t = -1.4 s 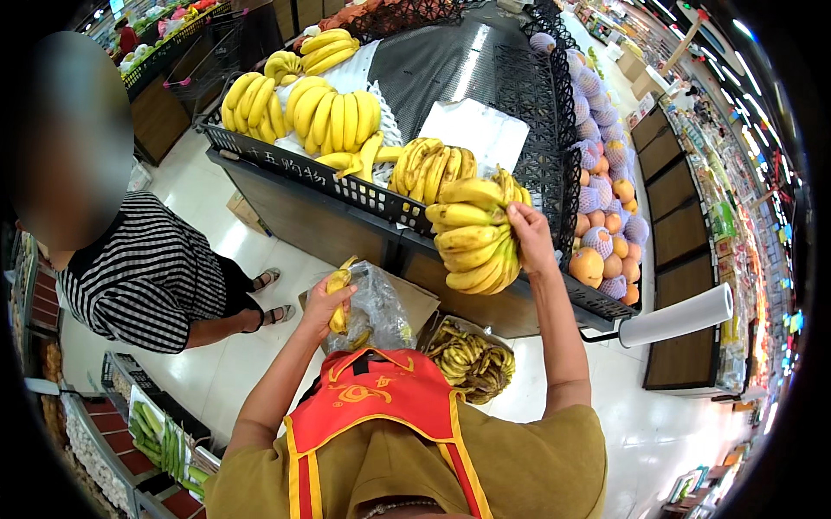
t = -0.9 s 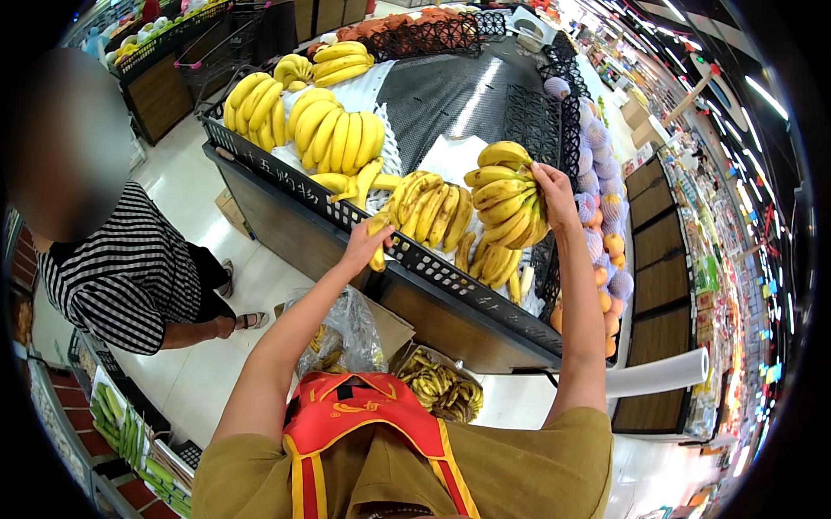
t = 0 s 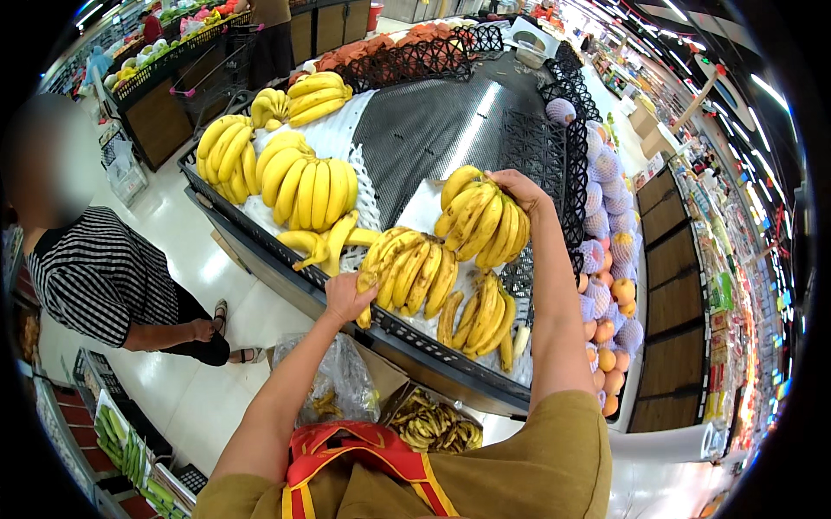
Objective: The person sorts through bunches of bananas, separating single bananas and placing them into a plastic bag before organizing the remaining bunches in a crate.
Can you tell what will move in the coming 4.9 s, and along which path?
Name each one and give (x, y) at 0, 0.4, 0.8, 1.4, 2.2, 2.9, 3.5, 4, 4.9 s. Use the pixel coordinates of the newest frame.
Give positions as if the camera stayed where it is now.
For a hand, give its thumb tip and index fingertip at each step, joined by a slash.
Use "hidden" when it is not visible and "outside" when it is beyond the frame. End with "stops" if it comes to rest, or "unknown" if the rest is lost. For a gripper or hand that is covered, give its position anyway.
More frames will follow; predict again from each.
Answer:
large bunch of spotted bananas: (482, 218) (475, 200) (483, 218) (483, 218) (483, 218) (483, 218) (483, 218) (483, 218) hidden
loose yellow bananas: (365, 297) (362, 300) (362, 299) (381, 307) (347, 315) (273, 409) (273, 414) (263, 420) (299, 389)
left hand: (379, 287)/(368, 281) (374, 290)/(365, 283) (379, 287)/(367, 278) (395, 287)/(378, 283) (355, 304)/(352, 297) (282, 404)/(282, 405) (281, 409)/(282, 413) (271, 415)/(271, 417) (303, 392)/(300, 378)
right hand: (488, 174)/(482, 186) (483, 162)/(476, 173) (507, 172)/(505, 175) (440, 304)/(442, 298) (437, 319)/(446, 326) (438, 316)/(452, 326) (436, 317)/(449, 325) (437, 318)/(446, 321) (321, 375)/(323, 364)

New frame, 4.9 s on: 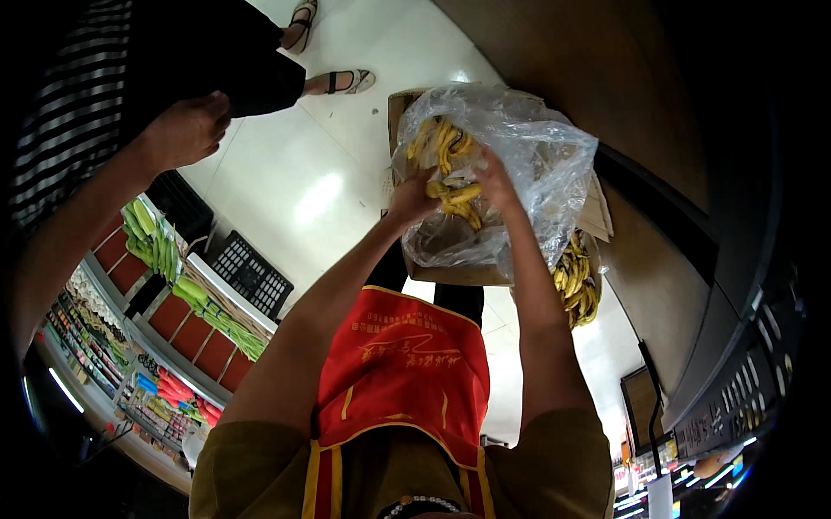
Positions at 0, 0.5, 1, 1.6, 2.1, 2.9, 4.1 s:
loose yellow bananas: (432, 189) (402, 182) (368, 175) (370, 186) (375, 190) (377, 196) (381, 190)
left hand: (438, 199)/(437, 169) (418, 190)/(419, 180) (383, 176)/(384, 162) (386, 184)/(386, 171) (390, 187)/(389, 176) (394, 190)/(389, 189) (395, 186)/(394, 185)
right hand: (475, 165)/(481, 144) (460, 158)/(462, 151) (463, 139)/(456, 139) (458, 139)/(475, 132) (465, 136)/(460, 137) (461, 135)/(456, 133) (477, 237)/(487, 218)

